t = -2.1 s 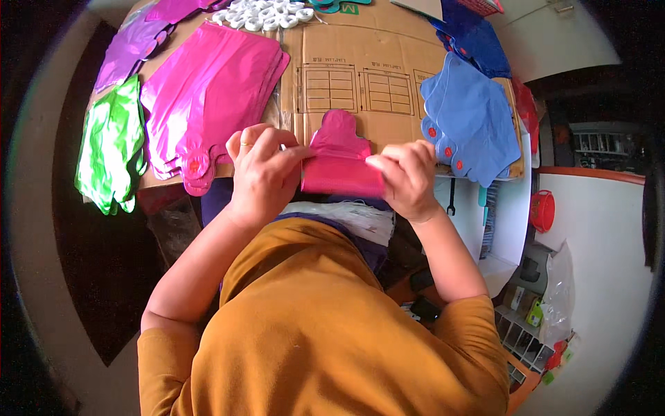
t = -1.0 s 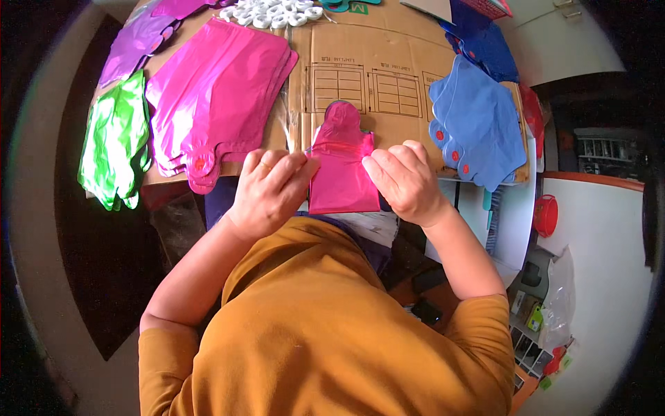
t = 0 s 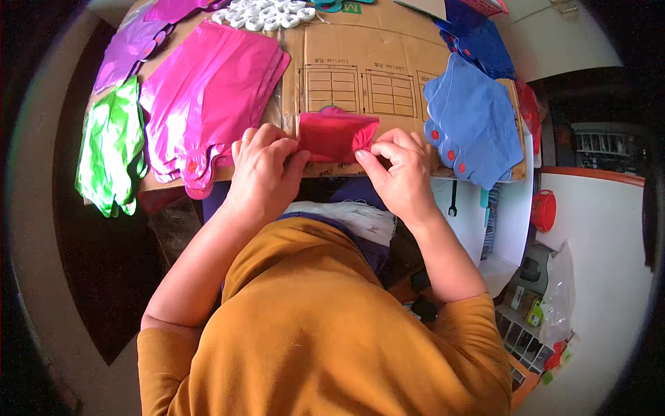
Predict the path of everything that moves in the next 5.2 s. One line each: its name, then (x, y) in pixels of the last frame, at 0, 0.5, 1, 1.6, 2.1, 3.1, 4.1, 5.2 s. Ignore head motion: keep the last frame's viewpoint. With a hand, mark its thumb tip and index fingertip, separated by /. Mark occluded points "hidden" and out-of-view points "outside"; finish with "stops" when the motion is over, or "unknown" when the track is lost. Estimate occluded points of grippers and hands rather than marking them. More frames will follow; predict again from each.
pink and green foil balloon bundle: (336, 138) (336, 132) (340, 132) (347, 136) (349, 135) (330, 132) (314, 175) (339, 157)
left hand: (303, 155)/(294, 149) (302, 151)/(294, 132) (347, 177)/(349, 116) (348, 188)/(350, 116) (351, 189)/(345, 114) (346, 178)/(337, 108) (301, 177)/(314, 179) (294, 174)/(309, 166)
right hand: (359, 156)/(369, 156) (359, 148)/(368, 152) (361, 152)/(372, 131) (367, 158)/(360, 120) (363, 148)/(358, 107) (319, 163)/(336, 103) (375, 179)/(368, 148) (350, 172)/(339, 167)

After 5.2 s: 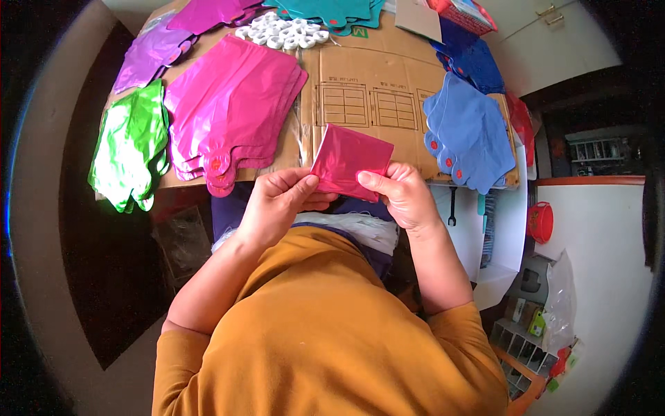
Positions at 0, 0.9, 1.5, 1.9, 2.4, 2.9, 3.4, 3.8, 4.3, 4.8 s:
pink and green foil balloon bundle: (351, 162) (337, 191) (342, 189) (336, 178) (349, 162) (368, 164) (357, 164) (355, 160) stops
left hand: (311, 176)/(323, 171) (322, 202)/(331, 186) (324, 222)/(331, 189) (286, 198)/(344, 188) (339, 225)/(347, 218) (338, 226)/(344, 226) (321, 245)/(350, 225) (337, 230)/(351, 225) (350, 218)/(351, 225) (361, 216)/(365, 221)
right hand: (361, 175)/(351, 171) (366, 225)/(361, 159) (364, 180)/(354, 176) (373, 140)/(377, 142) (376, 102)/(375, 104) (390, 138)/(382, 130) (392, 138)/(377, 124) (400, 132)/(385, 120) (386, 113)/(382, 110) (356, 74)/(364, 77)

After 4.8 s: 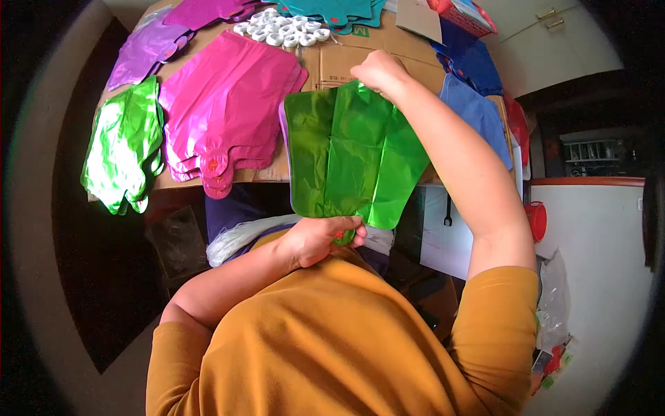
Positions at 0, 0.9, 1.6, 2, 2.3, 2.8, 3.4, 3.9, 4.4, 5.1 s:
pink and green foil balloon bundle: (353, 158) (360, 151) (366, 134) (361, 134) (360, 139) (371, 139) (368, 136) (370, 139) (372, 145) (377, 140)
left hand: (359, 218)/(363, 223) (358, 206)/(356, 214) (360, 198)/(360, 202) (358, 188)/(354, 197) (360, 188)/(355, 197) (358, 194)/(353, 197) (359, 198)/(354, 199) (357, 196)/(358, 198) (339, 163)/(337, 157) (340, 160)/(356, 120)
right hand: (355, 73)/(363, 77) (372, 82)/(362, 76) (330, 102)/(318, 100) (321, 88)/(307, 87) (360, 114)/(356, 109) (383, 117)/(382, 113) (377, 115)/(376, 109) (378, 115)/(374, 109) (376, 115)/(373, 110) (410, 187)/(425, 210)

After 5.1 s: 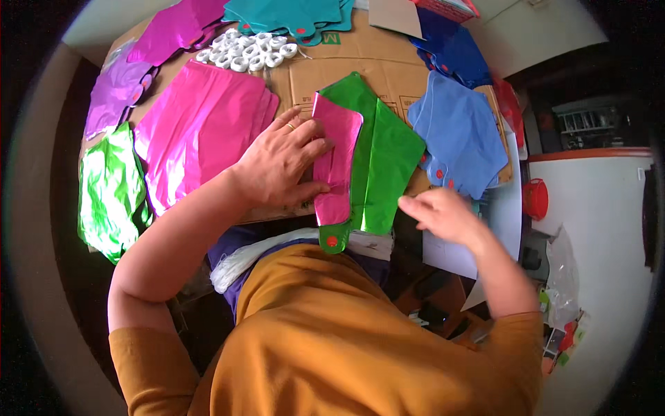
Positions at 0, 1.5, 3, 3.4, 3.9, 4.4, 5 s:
pink and green foil balloon bundle: (359, 159) (353, 144) (336, 144) stops
left hand: (322, 185)/(334, 142) (334, 187)/(339, 116) (334, 184)/(320, 92) (329, 181)/(323, 97) (332, 186)/(345, 114) (333, 188)/(337, 126) (330, 181)/(313, 91)
right hand: (398, 203)/(417, 221) (391, 125)/(403, 122) (344, 130)/(348, 134) (328, 148)/(335, 126) (329, 150)/(332, 126) (349, 121)/(339, 101) (337, 174)/(360, 106)

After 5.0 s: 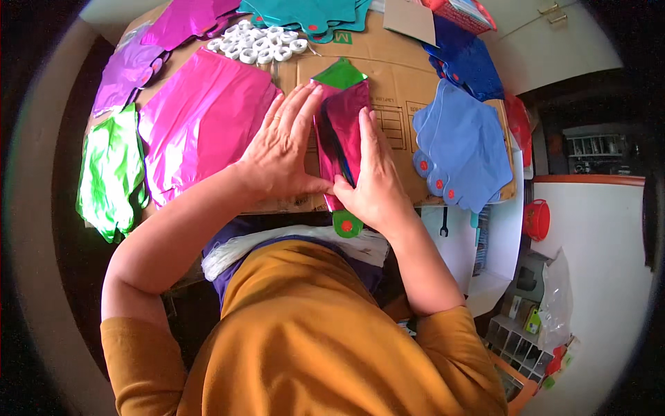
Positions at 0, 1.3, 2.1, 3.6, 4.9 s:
pink and green foil balloon bundle: (342, 142) (359, 147) (359, 146) (345, 144) (344, 146)
left hand: (330, 181)/(321, 89) (333, 191)/(331, 102) (334, 191)/(355, 119) (327, 188)/(330, 88) (334, 190)/(338, 121)
right hand: (338, 176)/(367, 108) (387, 136)/(389, 125) (404, 130)/(415, 136) (337, 160)/(331, 130) (343, 143)/(347, 106)

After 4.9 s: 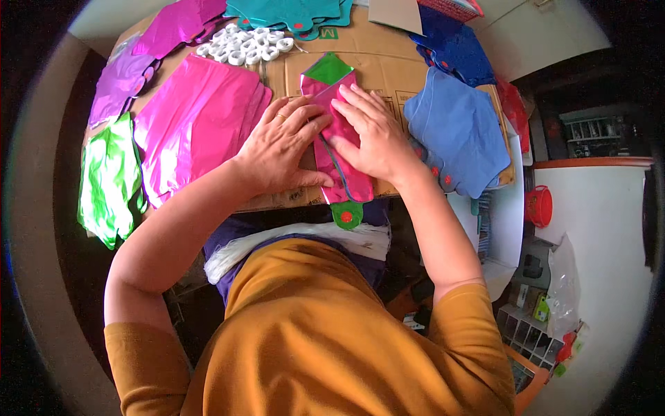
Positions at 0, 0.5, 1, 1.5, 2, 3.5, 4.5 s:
pink and green foil balloon bundle: (337, 138) (340, 139) (338, 139) (338, 141) (335, 141) (339, 142) (332, 103)
left hand: (329, 183)/(328, 114) (328, 181)/(330, 116) (325, 186)/(330, 118) (325, 185)/(332, 118) (325, 186)/(330, 119) (302, 154)/(317, 142) (311, 131)/(303, 130)
right hand: (335, 136)/(336, 99) (342, 112)/(342, 82) (346, 227)/(355, 167) (342, 119)/(346, 84) (345, 206)/(347, 140) (368, 154)/(362, 145) (355, 127)/(365, 138)

